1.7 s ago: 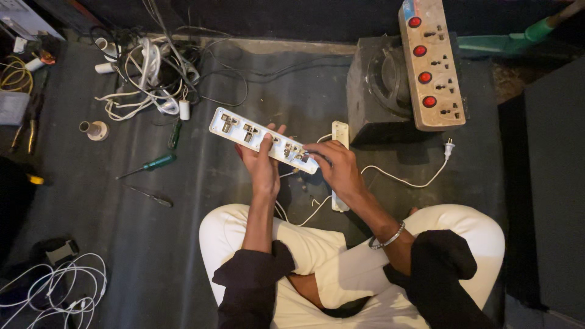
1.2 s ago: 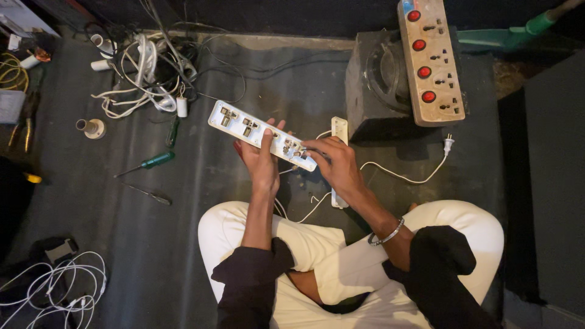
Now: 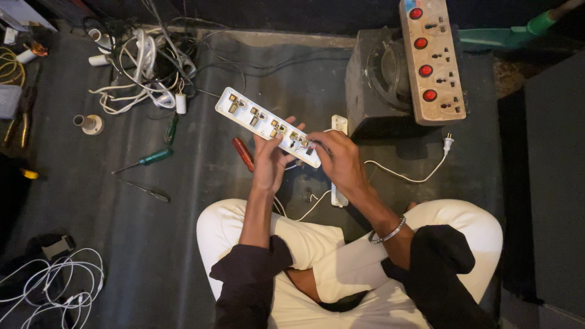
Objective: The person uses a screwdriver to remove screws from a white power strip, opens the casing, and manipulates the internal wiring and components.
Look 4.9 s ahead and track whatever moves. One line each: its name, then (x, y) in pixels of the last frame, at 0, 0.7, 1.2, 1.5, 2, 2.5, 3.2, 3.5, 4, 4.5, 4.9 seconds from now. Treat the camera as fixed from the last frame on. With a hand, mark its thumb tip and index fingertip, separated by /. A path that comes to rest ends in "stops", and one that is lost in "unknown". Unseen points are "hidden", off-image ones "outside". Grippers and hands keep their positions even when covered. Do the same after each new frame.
left hand: (280, 136)/(269, 115) (288, 136)/(269, 117) (291, 141)/(270, 118) (292, 142)/(270, 119) (293, 141)/(271, 119) (294, 144)/(274, 120) (294, 144)/(274, 118) (295, 143)/(277, 118) (290, 145)/(276, 118) (293, 150)/(274, 119) (276, 132)/(278, 118)

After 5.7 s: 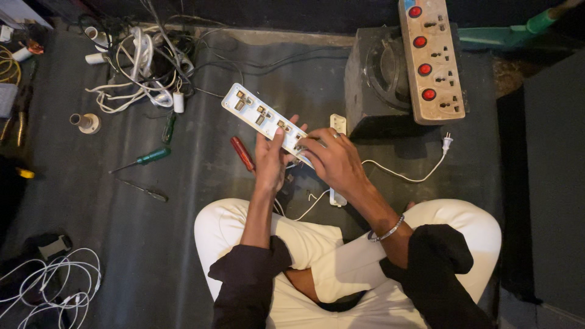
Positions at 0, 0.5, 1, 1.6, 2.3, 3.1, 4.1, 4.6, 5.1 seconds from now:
left hand: (279, 129)/(276, 116) (280, 129)/(277, 118) (282, 129)/(276, 118) (283, 130)/(280, 117) (279, 130)/(277, 117) (278, 130)/(274, 116) (300, 144)/(277, 113) (299, 140)/(288, 120) (299, 142)/(289, 120)
right hand: (304, 155)/(302, 143) (304, 152)/(302, 143) (309, 155)/(303, 144) (307, 153)/(304, 141) (310, 157)/(302, 145) (310, 161)/(300, 149) (309, 148)/(313, 136) (315, 146)/(311, 135) (315, 145)/(312, 136)

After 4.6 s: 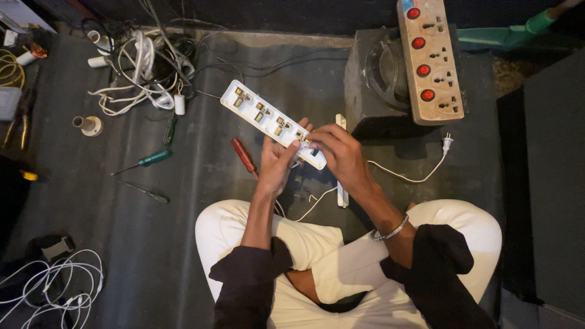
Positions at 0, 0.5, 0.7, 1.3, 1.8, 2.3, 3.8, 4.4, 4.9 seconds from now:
right hand: (315, 147)/(311, 136) (315, 146)/(312, 137) (318, 148)/(311, 136) (313, 144)/(318, 125) (314, 145)/(316, 132) (310, 145)/(315, 132) (310, 152)/(309, 143) (313, 148)/(315, 140) (315, 148)/(316, 137)

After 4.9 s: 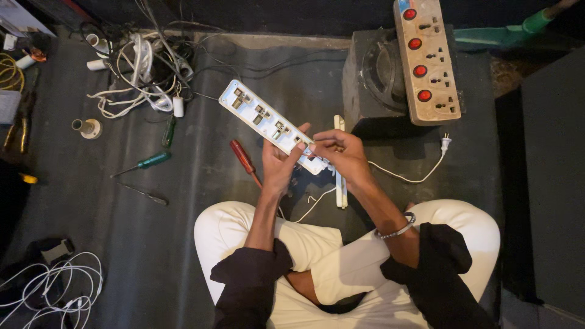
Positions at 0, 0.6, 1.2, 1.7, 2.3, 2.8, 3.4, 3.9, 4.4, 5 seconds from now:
left hand: (303, 145)/(288, 125) (303, 145)/(285, 124) (301, 145)/(283, 124) (299, 144)/(282, 124) (298, 143)/(279, 122) (296, 141)/(275, 121) (294, 140)/(275, 122) (291, 138)/(275, 121) (269, 135)/(278, 119) (297, 147)/(280, 121)
right hand: (313, 150)/(314, 139) (313, 148)/(311, 141) (314, 144)/(314, 140) (312, 145)/(312, 138) (306, 149)/(309, 135) (289, 201)/(302, 169) (307, 183)/(306, 181) (318, 152)/(312, 145) (322, 145)/(317, 137) (318, 150)/(318, 136)

